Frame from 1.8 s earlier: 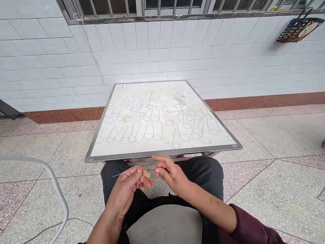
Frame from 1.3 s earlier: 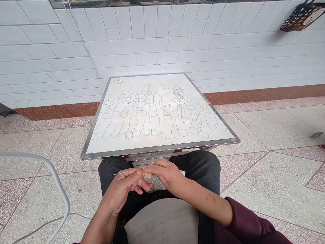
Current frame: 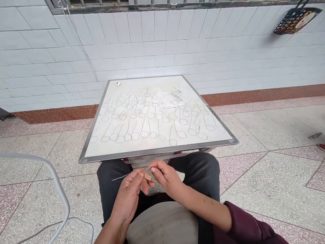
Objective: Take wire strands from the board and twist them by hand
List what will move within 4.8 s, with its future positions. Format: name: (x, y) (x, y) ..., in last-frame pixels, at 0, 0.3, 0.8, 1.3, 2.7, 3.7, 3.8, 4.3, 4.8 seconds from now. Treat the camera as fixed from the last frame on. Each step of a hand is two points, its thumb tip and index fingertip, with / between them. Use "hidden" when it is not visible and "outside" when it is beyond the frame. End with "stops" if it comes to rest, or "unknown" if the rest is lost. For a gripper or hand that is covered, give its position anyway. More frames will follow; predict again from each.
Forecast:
thin metal wire strand: (138, 172) (140, 175) (135, 173) (141, 178) (150, 177) (151, 177) (144, 175) (139, 175) (138, 175)
left hand: (145, 171)/(148, 182) (148, 174)/(152, 186) (140, 170)/(142, 182) (152, 180)/(152, 202) (149, 179)/(151, 193) (152, 182)/(158, 196) (148, 178)/(153, 190) (141, 177)/(152, 178) (140, 176)/(148, 178)
right hand: (151, 170)/(150, 174) (152, 170)/(151, 172) (149, 175)/(148, 172) (143, 179)/(142, 180) (146, 173)/(149, 178) (163, 139)/(162, 144) (160, 149)/(158, 150) (148, 173)/(149, 177) (148, 173)/(147, 176)

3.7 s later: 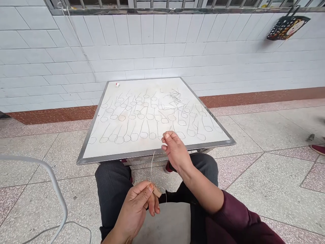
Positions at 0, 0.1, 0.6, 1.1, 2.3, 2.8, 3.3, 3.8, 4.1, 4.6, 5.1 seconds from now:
thin metal wire strand: (151, 178) (144, 175) (139, 175) (138, 175) (138, 172) (138, 171) (136, 168) stops
left hand: (152, 182)/(158, 196) (148, 178)/(153, 190) (142, 177)/(152, 178) (141, 176)/(148, 179) (141, 175)/(144, 177) (140, 174)/(142, 175) (137, 173)/(138, 175) (136, 173)/(136, 175) stops
right hand: (163, 139)/(162, 144) (160, 149)/(158, 151) (148, 173)/(149, 177) (148, 173)/(147, 177) (149, 166)/(148, 170) (150, 164)/(147, 169) (148, 168)/(145, 168) (148, 171)/(144, 168) (151, 168)/(148, 173) (150, 167)/(149, 172) (151, 166)/(150, 171)

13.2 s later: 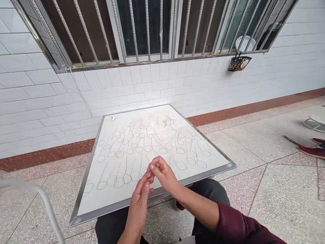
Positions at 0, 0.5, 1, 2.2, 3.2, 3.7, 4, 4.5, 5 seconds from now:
thin metal wire strand: (149, 169) (145, 197) (145, 211) (147, 206) (141, 226) (146, 226) (154, 231) (143, 230) (145, 228)
left hand: (146, 181)/(149, 172) (140, 201)/(143, 197) (136, 206)/(135, 193) (136, 215)/(138, 202) (136, 211)/(138, 204) (132, 218)/(133, 209) (138, 224)/(141, 223) (144, 231)/(148, 240) (147, 229)/(153, 236)
right hand: (151, 165)/(152, 168) (153, 192)/(148, 191) (155, 204)/(150, 207) (157, 206)/(152, 202) outside/(143, 231) (155, 210)/(146, 206) (156, 216)/(150, 206) (159, 231)/(143, 231) (160, 231)/(147, 231)

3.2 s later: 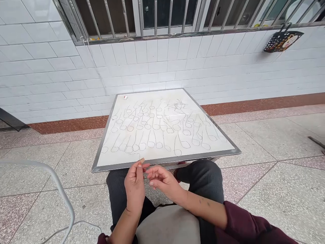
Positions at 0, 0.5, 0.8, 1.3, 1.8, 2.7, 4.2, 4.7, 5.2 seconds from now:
thin metal wire strand: (146, 174) (150, 174) (156, 177) (147, 175) (148, 176) (152, 175) (153, 179) (154, 179) (155, 185)
left hand: (142, 164)/(144, 161) (140, 166)/(141, 162) (144, 170)/(146, 171) (148, 174)/(151, 182) (151, 176)/(154, 182) (149, 171)/(152, 180) (154, 181)/(158, 190) (155, 184)/(159, 194) (154, 186)/(157, 196)
right hand: (149, 185)/(147, 177) (158, 165)/(151, 163) (158, 168)/(154, 162) (159, 179)/(147, 177) (160, 181)/(150, 179) (160, 178)/(158, 173) (152, 170)/(154, 171) (156, 160)/(160, 161) (153, 182)/(152, 182)

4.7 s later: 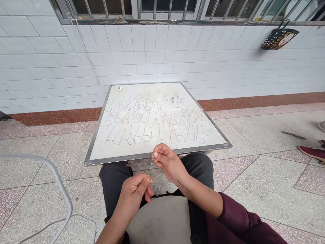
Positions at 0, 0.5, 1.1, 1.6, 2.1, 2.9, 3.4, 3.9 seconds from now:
thin metal wire strand: (150, 172) (150, 178) (148, 177) (152, 176) (139, 170) (143, 170) (144, 171) (140, 169)
left hand: (151, 178)/(154, 187) (149, 179)/(153, 189) (150, 176)/(152, 187) (153, 180)/(157, 189) (141, 170)/(145, 171) (147, 172)/(151, 178) (149, 172)/(152, 177) (142, 169)/(146, 173)
right hand: (153, 153)/(155, 154) (149, 176)/(147, 175) (148, 170)/(149, 173) (163, 141)/(163, 145) (150, 171)/(152, 174) (151, 173)/(146, 175) (150, 170)/(148, 172) (150, 171)/(152, 173)

